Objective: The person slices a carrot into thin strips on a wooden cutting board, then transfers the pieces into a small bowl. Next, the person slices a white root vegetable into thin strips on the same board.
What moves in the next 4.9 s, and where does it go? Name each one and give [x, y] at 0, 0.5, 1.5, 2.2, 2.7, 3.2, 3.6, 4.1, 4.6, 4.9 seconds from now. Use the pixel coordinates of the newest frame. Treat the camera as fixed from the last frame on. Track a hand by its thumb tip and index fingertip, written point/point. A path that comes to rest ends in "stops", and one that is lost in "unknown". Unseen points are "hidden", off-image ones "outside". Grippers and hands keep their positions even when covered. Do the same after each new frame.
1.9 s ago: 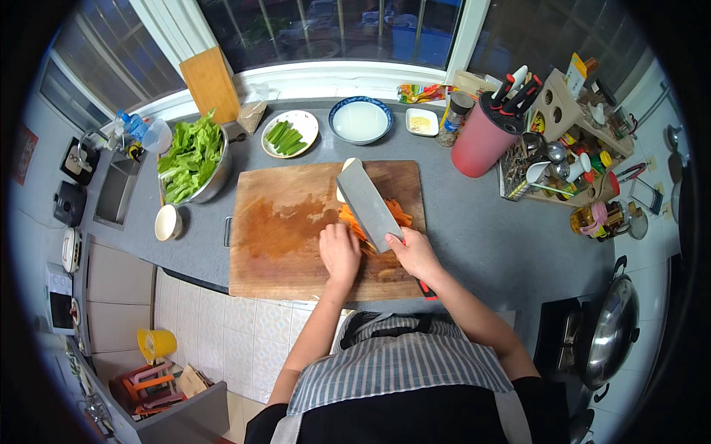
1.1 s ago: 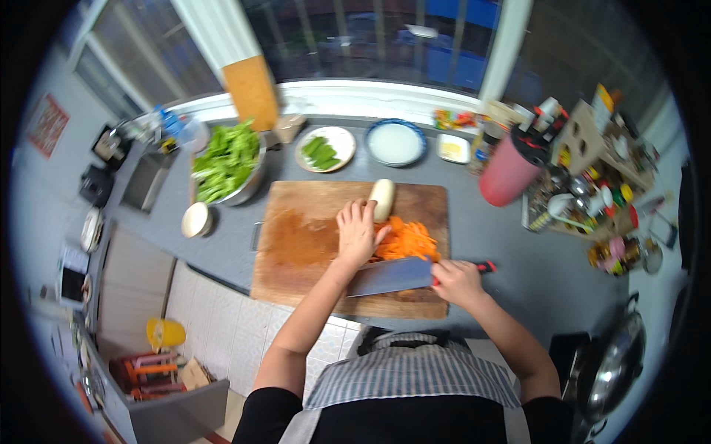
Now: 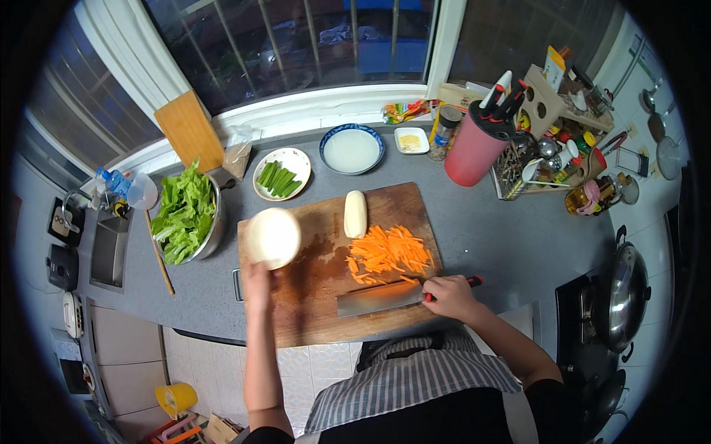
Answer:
cleaver with red and black handle: [389, 295] [397, 292] [440, 248] [424, 264] [449, 221] [472, 220] [459, 256] [448, 263] [420, 265] [421, 263]
small cream bowl: [272, 238] [421, 189] [414, 188] stops
pile of carrot strips: [388, 252] [388, 252] [388, 252] [381, 245] [404, 181] [407, 193] stops
left hand: [263, 264]/[269, 257] [401, 211]/[389, 208] [361, 252]/[344, 229] [400, 247]/[392, 233] [417, 193]/[411, 179] [370, 176]/[369, 177] [376, 244]/[375, 239] [386, 234]/[383, 226] [402, 251]/[382, 240] [402, 244]/[391, 233]
right hand: [425, 296]/[431, 293] [428, 292]/[430, 285] [464, 272]/[470, 274] [441, 280]/[443, 292] [467, 231]/[468, 243] [494, 240]/[496, 251] [482, 276]/[484, 288] [468, 284]/[469, 296] [437, 284]/[440, 294] [439, 281]/[442, 292]

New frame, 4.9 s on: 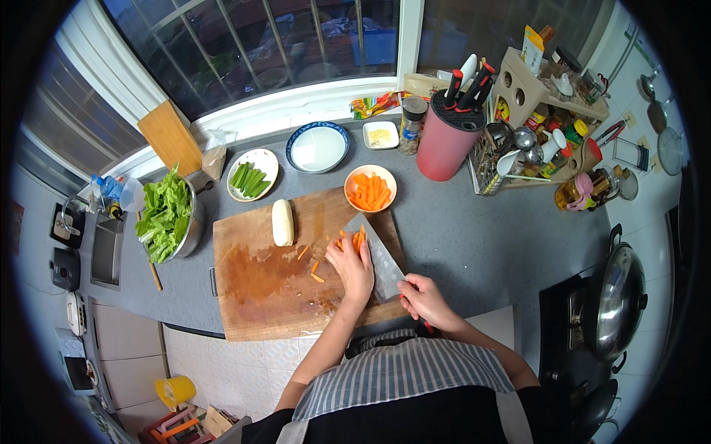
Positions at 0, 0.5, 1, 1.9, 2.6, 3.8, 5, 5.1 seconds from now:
cleaver with red and black handle: [381, 263] [407, 202] [418, 205] [405, 274] [382, 274] [428, 212] [434, 247] [430, 247]
left hand: [364, 242]/[352, 232] [371, 184]/[366, 172] [366, 193]/[373, 186] [316, 268]/[311, 253] [361, 273]/[352, 248] [346, 174]/[346, 171] [335, 180]/[332, 184] [324, 199]/[318, 204]
right hand: [400, 282]/[403, 293] [422, 224]/[422, 236] [440, 230]/[438, 242] [428, 296]/[431, 307] [406, 295]/[405, 304] [449, 239]/[447, 249] [455, 276]/[452, 287] [453, 275]/[450, 286]

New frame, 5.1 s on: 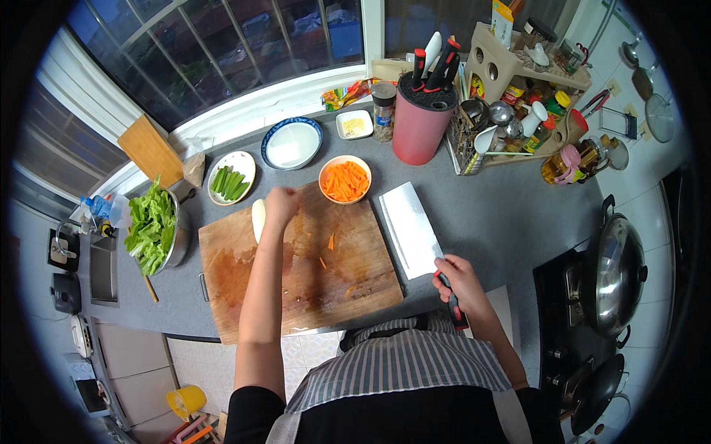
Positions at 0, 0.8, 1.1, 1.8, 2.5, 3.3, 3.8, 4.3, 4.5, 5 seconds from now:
cleaver with red and black handle: [412, 233] [400, 241] [394, 240] [400, 242] [391, 245] [358, 247] [327, 254] stops
peeled white root vegetable: [259, 220] [259, 220] [259, 220] [259, 220] [259, 220] [318, 254] stops
left hand: [304, 194]/[299, 200] [322, 265]/[321, 256] [334, 278]/[330, 270] [338, 180]/[340, 177] [334, 212]/[331, 210] [327, 270]/[306, 254] [330, 276]/[310, 267] stops
right hand: [438, 260]/[436, 271] [425, 265]/[424, 276] [420, 265]/[418, 275] [425, 266]/[425, 277] [418, 268]/[414, 277] [392, 269]/[401, 270] [365, 270]/[374, 269] [362, 267]/[371, 266] stops

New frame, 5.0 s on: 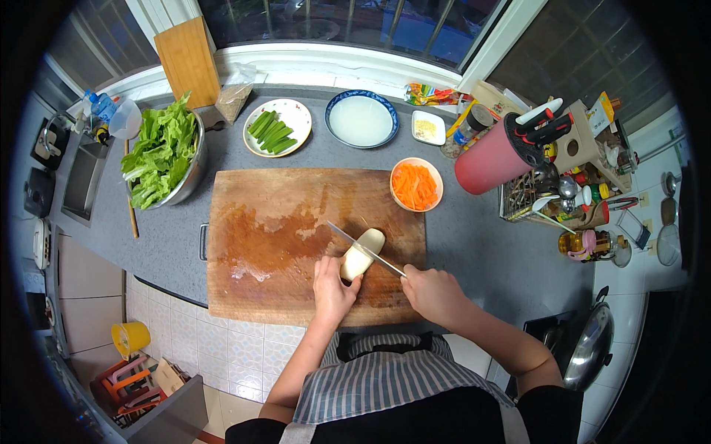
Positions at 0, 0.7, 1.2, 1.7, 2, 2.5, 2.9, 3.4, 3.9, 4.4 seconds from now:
cleaver with red and black handle: [370, 252] [366, 236] [361, 246] [346, 261] [348, 257] [349, 258] [349, 260] [337, 246] [348, 259] [335, 247]
peeled white root vegetable: [362, 254] [353, 269] [331, 271] stops
left hand: [357, 276]/[345, 263] [351, 281]/[342, 254] [335, 272]/[319, 260] [325, 261]/[312, 261] [329, 260]/[315, 260] [330, 256]/[316, 257] [333, 260]/[319, 262] [333, 260]/[319, 262] stops
right hand: [405, 282]/[414, 283] [394, 261]/[402, 262] [392, 271]/[399, 273] [379, 285]/[383, 284] [375, 285]/[383, 287] [377, 287]/[388, 290] [378, 292]/[388, 297] [362, 277]/[370, 279] [377, 290]/[386, 293] [359, 277]/[369, 279]

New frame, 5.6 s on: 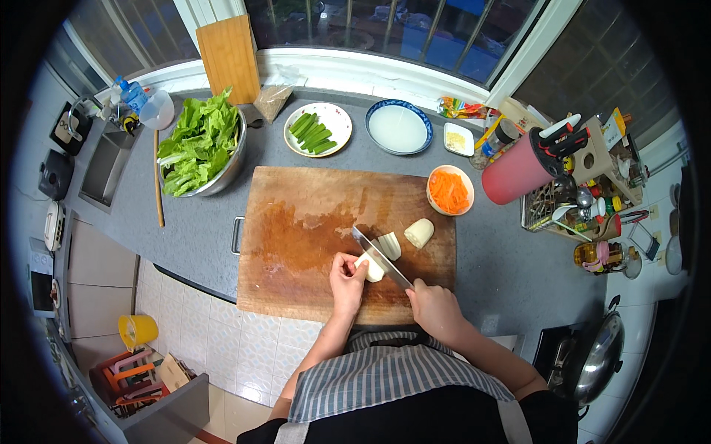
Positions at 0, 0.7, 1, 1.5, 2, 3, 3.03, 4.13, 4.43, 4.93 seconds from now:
cleaver with red and black handle: [384, 261] [380, 253] [391, 261] [388, 263] [372, 245] [369, 252] [368, 253] [382, 261] stops
right hand: [405, 290]/[416, 295] [403, 284]/[413, 289] [415, 294]/[425, 299] [414, 294]/[424, 299] [394, 273]/[403, 277] [391, 282]/[401, 286] [388, 281]/[398, 284] [409, 291]/[419, 295] [411, 292]/[422, 298] [410, 296]/[421, 302]

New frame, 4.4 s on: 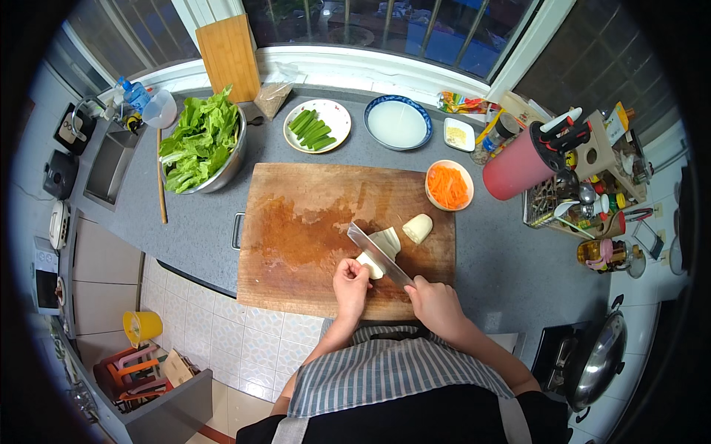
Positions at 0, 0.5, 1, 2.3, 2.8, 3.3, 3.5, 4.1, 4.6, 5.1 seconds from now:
cleaver with red and black handle: [382, 256] [382, 259] [375, 254] [371, 257] [365, 252] [373, 257] [374, 259] [403, 238] [394, 249] [385, 263]
peeled white root vegetable: [371, 264] [372, 265] [371, 266] [369, 266] [370, 267] [369, 265] [369, 266] [377, 247] [376, 255] [369, 265]
left hand: [366, 265]/[361, 269] [366, 266]/[360, 271] [365, 269]/[362, 270] [366, 268]/[363, 273] [366, 268]/[364, 274] [365, 265]/[362, 274] [365, 266]/[362, 274] [375, 255]/[356, 240] [358, 255]/[356, 253] [368, 262]/[366, 272]
right hand: [408, 287]/[420, 294] [407, 291]/[419, 297] [399, 285]/[410, 290] [397, 289]/[410, 294] [386, 281]/[397, 285] [398, 290]/[409, 294] [400, 292]/[411, 294] [423, 274]/[433, 280] [417, 277]/[427, 282] [410, 293]/[420, 298]

